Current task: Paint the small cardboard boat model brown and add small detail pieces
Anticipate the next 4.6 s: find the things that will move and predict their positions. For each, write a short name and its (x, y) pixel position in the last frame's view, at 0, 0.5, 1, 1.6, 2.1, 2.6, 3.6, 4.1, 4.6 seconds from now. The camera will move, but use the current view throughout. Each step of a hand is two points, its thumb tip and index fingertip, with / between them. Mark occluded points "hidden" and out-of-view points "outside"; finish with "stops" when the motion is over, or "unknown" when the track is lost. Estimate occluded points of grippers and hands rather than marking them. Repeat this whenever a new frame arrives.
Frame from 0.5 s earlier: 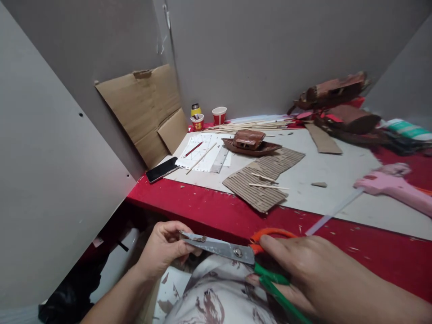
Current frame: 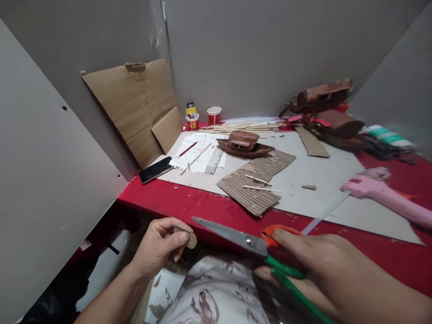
orange and green handled scissors: (257, 246) (247, 232) (246, 231) (251, 232) (250, 230) (245, 227) (243, 242) (244, 248) (245, 253)
small round cardboard piece: (188, 238) (197, 224) (199, 217) (203, 216) (206, 214) (201, 217) (194, 226) (166, 207) (168, 195)
left hand: (189, 234)/(191, 234) (200, 226)/(204, 224) (202, 218)/(204, 223) (205, 216)/(207, 221) (210, 216)/(211, 219) (205, 218)/(207, 223) (196, 236)/(196, 236) (174, 212)/(171, 213) (174, 196)/(169, 196)
right hand: (267, 260)/(272, 254) (249, 250)/(259, 235) (248, 245)/(257, 232) (254, 243)/(264, 235) (253, 243)/(263, 233) (252, 240)/(263, 232) (248, 253)/(263, 248) unknown

